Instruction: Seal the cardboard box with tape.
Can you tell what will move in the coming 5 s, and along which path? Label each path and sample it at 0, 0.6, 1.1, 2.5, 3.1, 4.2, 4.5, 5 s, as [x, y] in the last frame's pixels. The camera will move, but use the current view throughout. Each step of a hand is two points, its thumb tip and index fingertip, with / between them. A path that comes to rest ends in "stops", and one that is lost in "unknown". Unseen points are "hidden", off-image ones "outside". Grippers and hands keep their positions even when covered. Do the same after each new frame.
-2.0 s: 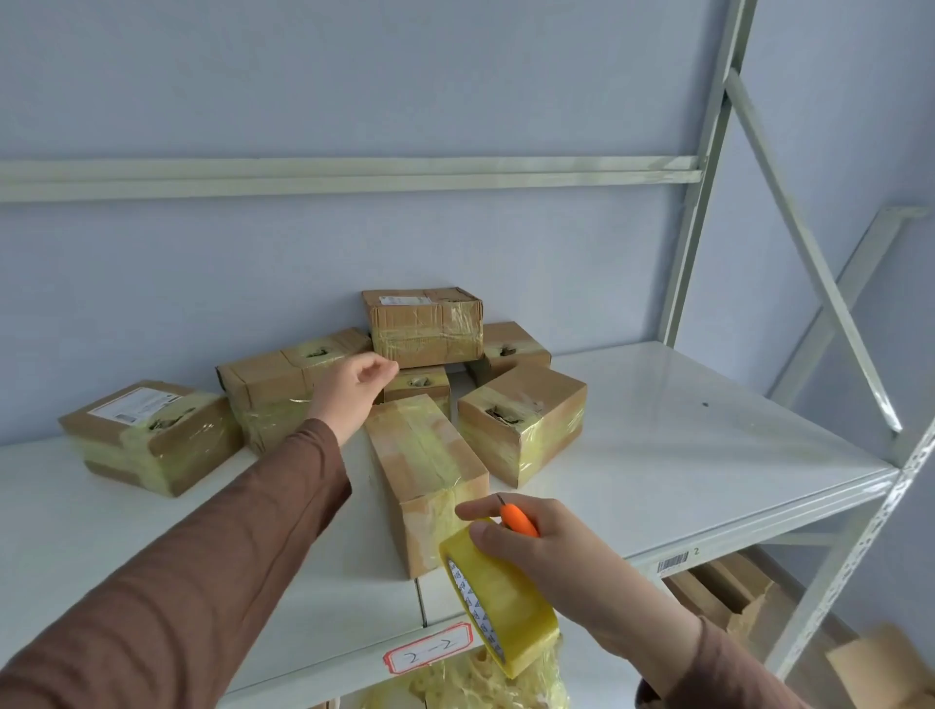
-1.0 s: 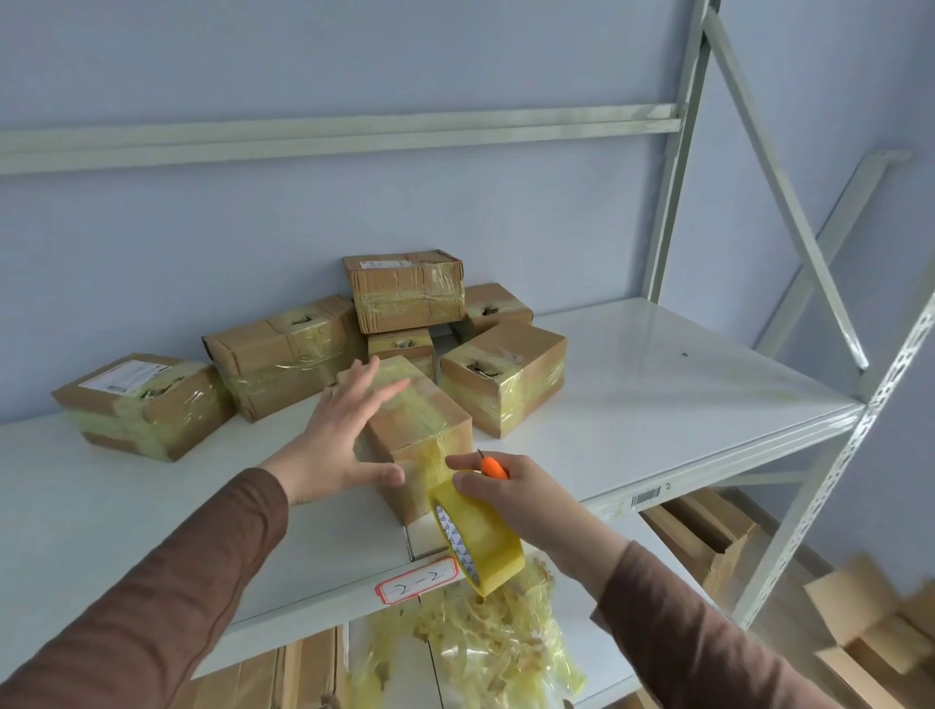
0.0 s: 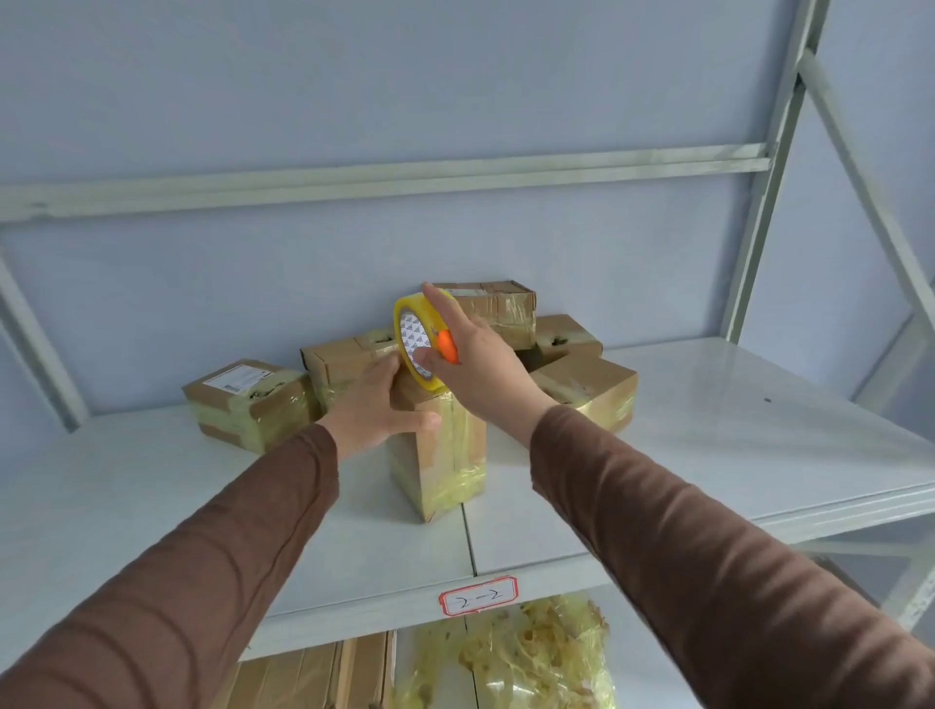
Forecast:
yellow tape roll: [424, 342] [490, 508] [470, 507] [478, 496] [496, 570] [410, 515] [418, 521] [413, 530]
orange carrot-shaped cutter: [446, 345] [486, 465] [474, 471] [479, 451] [477, 509] [478, 508] [481, 439] [447, 422]
small cardboard box with label: [437, 446] [432, 433] [432, 429] [414, 466] [426, 468] [413, 421] stops
left hand: [441, 418]/[425, 364] [433, 414]/[442, 366] [435, 428]/[444, 354] [396, 429]/[404, 394] [419, 430]/[419, 397] [372, 482]/[402, 496] [417, 467]/[437, 481] [433, 460]/[445, 493]
right hand: [416, 343]/[426, 281] [470, 466]/[457, 420] [458, 478]/[444, 422] [452, 457]/[450, 422] [454, 520]/[437, 464] [447, 510]/[435, 501] [462, 442]/[469, 422] [427, 430]/[437, 421]

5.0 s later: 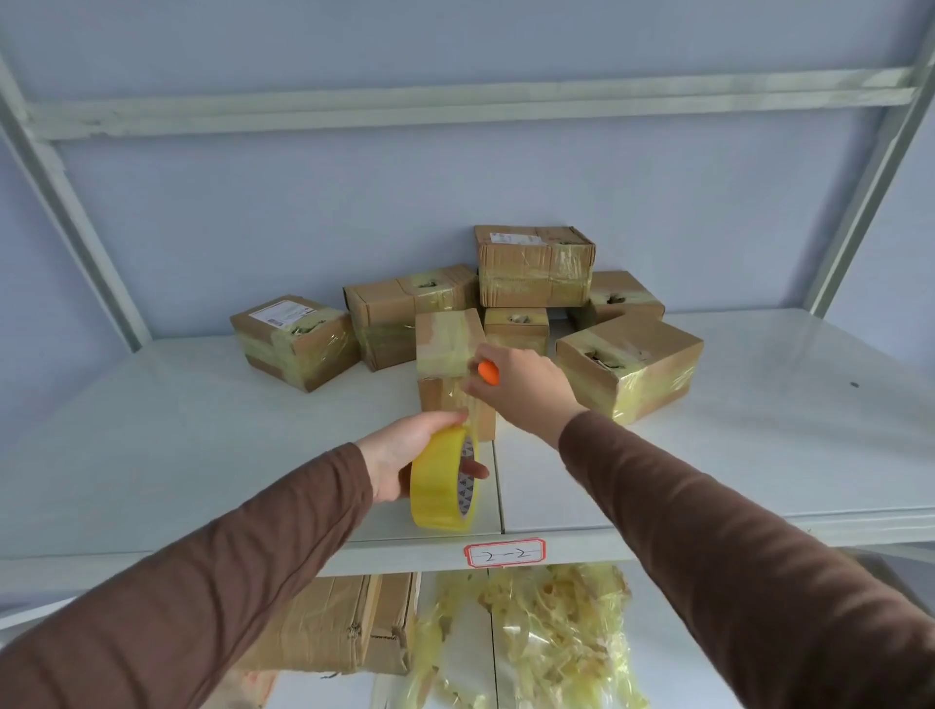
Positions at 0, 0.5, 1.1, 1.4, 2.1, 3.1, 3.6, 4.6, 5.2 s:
yellow tape roll: [444, 478] [450, 477] [447, 478] [431, 482] [342, 511] [304, 461] [265, 474] stops
orange carrot-shaped cutter: [488, 373] [492, 387] [492, 396] [474, 357] [404, 434] [350, 453] [343, 470] stops
left hand: [470, 411]/[480, 445] [456, 419]/[471, 439] [460, 422]/[471, 442] [459, 428]/[455, 443] [382, 433]/[407, 446] [334, 431]/[318, 394] [367, 432]/[345, 398] [459, 395]/[437, 372] [443, 420]/[444, 366]
right hand: [466, 379]/[478, 371] [482, 393]/[487, 381] [490, 393]/[491, 382] [467, 362]/[479, 358] [387, 439]/[388, 434] [349, 438]/[341, 440] [450, 400]/[451, 401] [475, 396]/[470, 364] [456, 415]/[474, 364]

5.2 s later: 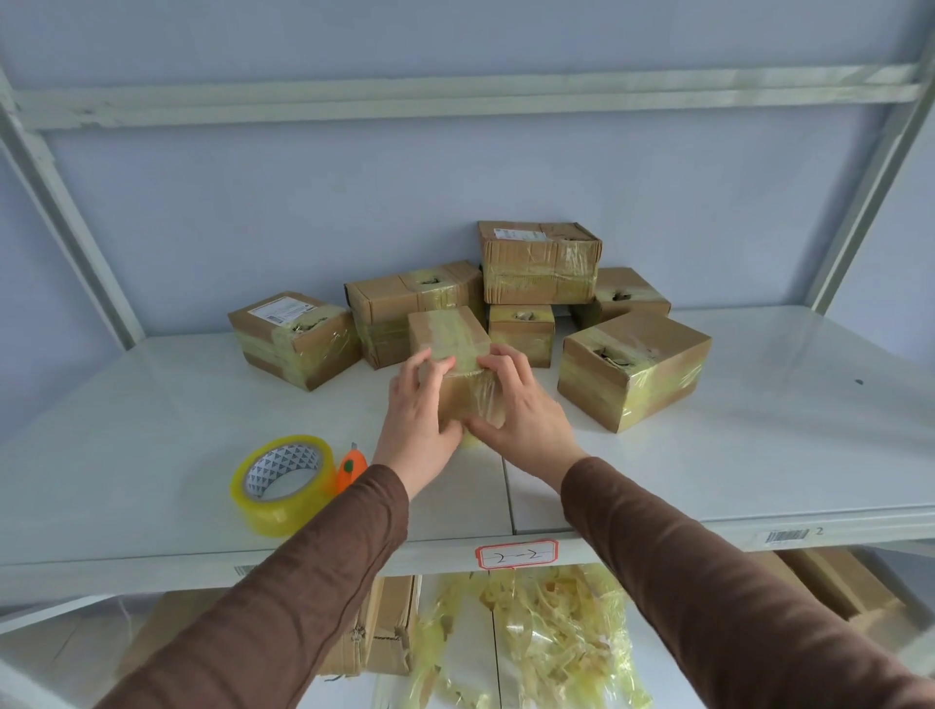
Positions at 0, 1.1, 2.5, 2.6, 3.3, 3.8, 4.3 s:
small cardboard box with label: [456, 368] [498, 422] [499, 438] [498, 440] [494, 431] [490, 448] [491, 426]
left hand: [451, 420]/[452, 365] [487, 401]/[497, 356] [473, 404]/[447, 391] [471, 406]/[446, 391] [449, 393]/[459, 336] [478, 388]/[480, 356] [438, 365]/[443, 373]
right hand: [465, 415]/[482, 362] [512, 401]/[506, 357] [525, 402]/[551, 374] [525, 404]/[549, 377] [556, 401]/[538, 354] [502, 398]/[485, 370] [547, 362]/[532, 383]

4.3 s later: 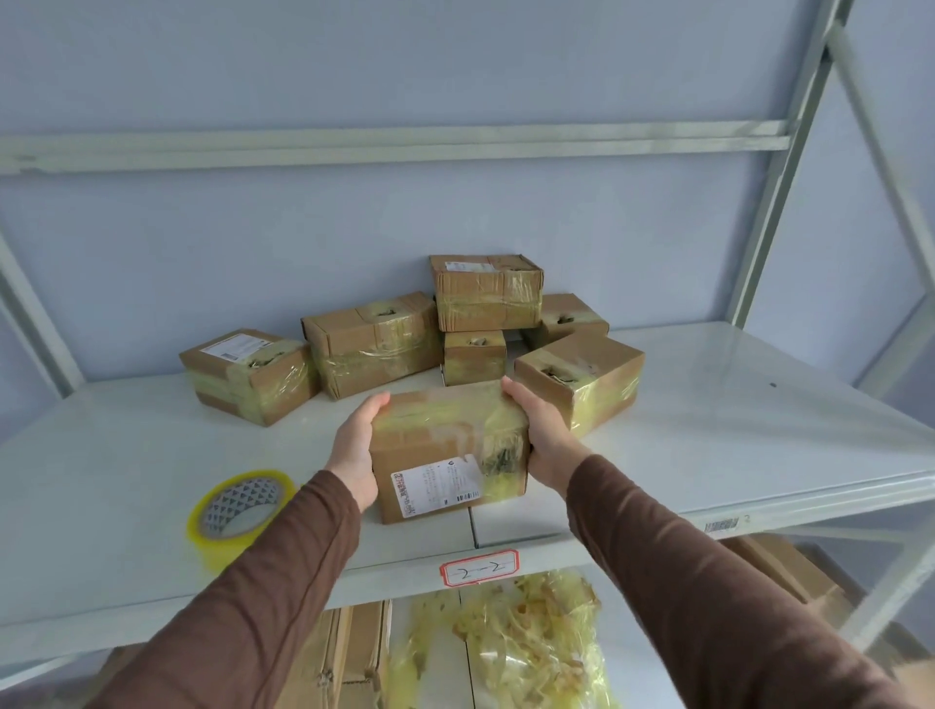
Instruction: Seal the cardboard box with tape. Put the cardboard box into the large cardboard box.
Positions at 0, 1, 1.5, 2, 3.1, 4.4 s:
small cardboard box with label: [449, 449] [466, 454] [481, 433] [811, 459] outside outside
left hand: [395, 394]/[400, 401] [427, 409]/[417, 415] [455, 448]/[444, 412] [762, 502]/[717, 439] outside outside
right hand: [497, 385]/[485, 405] [530, 467]/[513, 449] [514, 447]/[511, 414] [847, 512]/[868, 476] outside outside

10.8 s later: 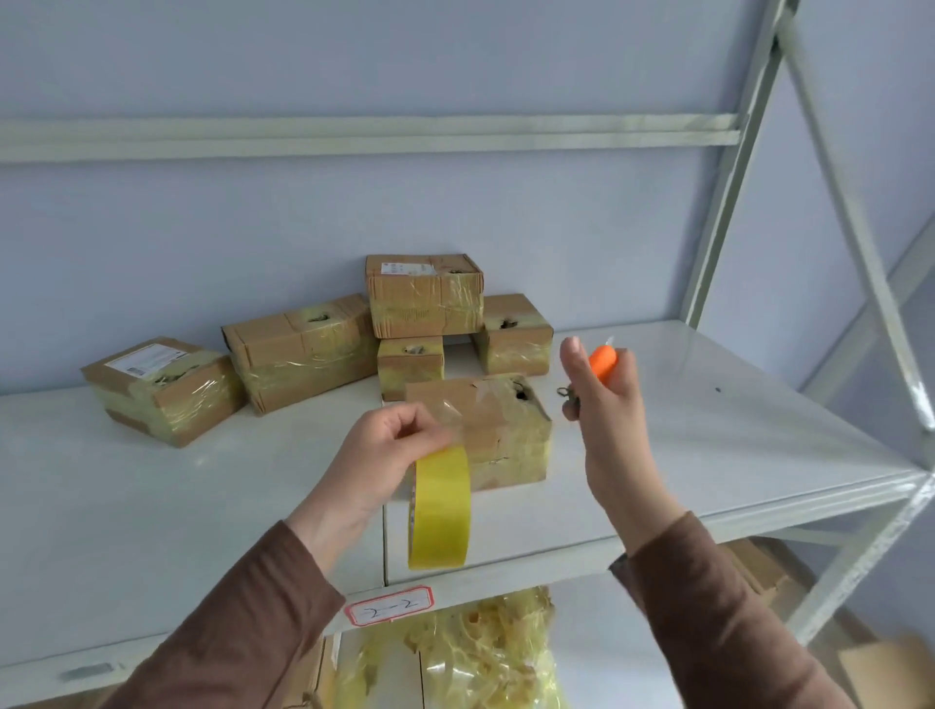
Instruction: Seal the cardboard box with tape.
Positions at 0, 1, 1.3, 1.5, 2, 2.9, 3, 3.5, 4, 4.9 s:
yellow tape roll: [440, 506] [581, 499] [594, 516] [590, 513] [583, 519] [585, 513] [583, 516] [590, 496] [543, 369] [556, 489]
orange carrot-shaped cutter: [598, 365] [619, 472] [612, 479] [605, 476] [599, 483] [605, 476] [604, 479] [608, 459] [586, 362] [570, 474]
small cardboard box with torn hole: [486, 430] [486, 430] [486, 430] [486, 430] [486, 430] [481, 436] [481, 439] [481, 435] [458, 422] [464, 419]
left hand: [458, 432]/[437, 452] [531, 326]/[531, 344] [525, 348]/[527, 356] [525, 351]/[525, 363] [505, 371]/[494, 368] [539, 403]/[517, 404] [542, 407]/[520, 410] [504, 429]/[517, 375] [458, 382]/[498, 369] [490, 418]/[518, 371]
right hand: [565, 342]/[587, 376] [576, 446]/[557, 432] [563, 460]/[557, 444] [562, 456]/[557, 440] [559, 463]/[553, 448] [569, 459]/[554, 445] [568, 461]/[555, 445] [568, 440]/[559, 428] [554, 345]/[550, 319] [553, 466]/[546, 420]

